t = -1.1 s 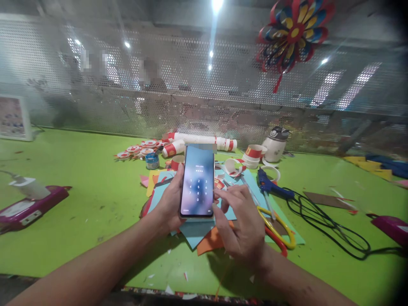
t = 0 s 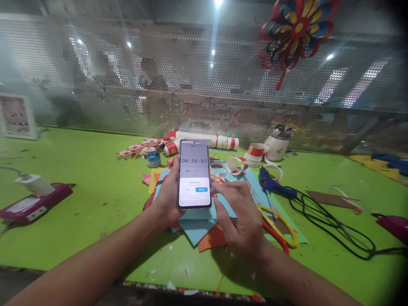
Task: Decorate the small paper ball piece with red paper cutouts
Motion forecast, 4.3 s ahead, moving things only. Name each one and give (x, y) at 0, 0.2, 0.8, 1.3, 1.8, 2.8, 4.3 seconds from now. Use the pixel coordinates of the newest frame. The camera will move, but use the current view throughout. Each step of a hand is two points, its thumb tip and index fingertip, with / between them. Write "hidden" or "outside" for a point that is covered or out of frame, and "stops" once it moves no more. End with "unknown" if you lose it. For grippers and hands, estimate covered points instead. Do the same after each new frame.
black smartphone: (194, 173) (193, 174) (194, 174) (198, 178) (201, 181) (205, 184) (199, 179)
left hand: (180, 160)/(208, 167) (180, 160)/(205, 165) (181, 160)/(207, 165) (186, 163)/(211, 170) (189, 165)/(214, 171) (194, 168)/(217, 171) (187, 164)/(212, 168)
right hand: (218, 204)/(212, 185) (217, 207)/(214, 180) (217, 209)/(216, 181) (219, 206)/(213, 188) (220, 199)/(223, 171) (218, 189)/(216, 160) (222, 200)/(219, 177)

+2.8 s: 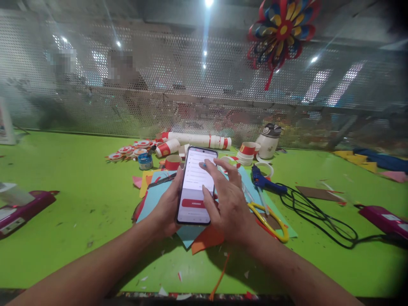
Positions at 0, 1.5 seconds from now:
black smartphone: (197, 185) (191, 180)
left hand: (186, 170)/(209, 172) (178, 166)/(204, 169)
right hand: (210, 189)/(206, 161) (213, 200)/(209, 178)

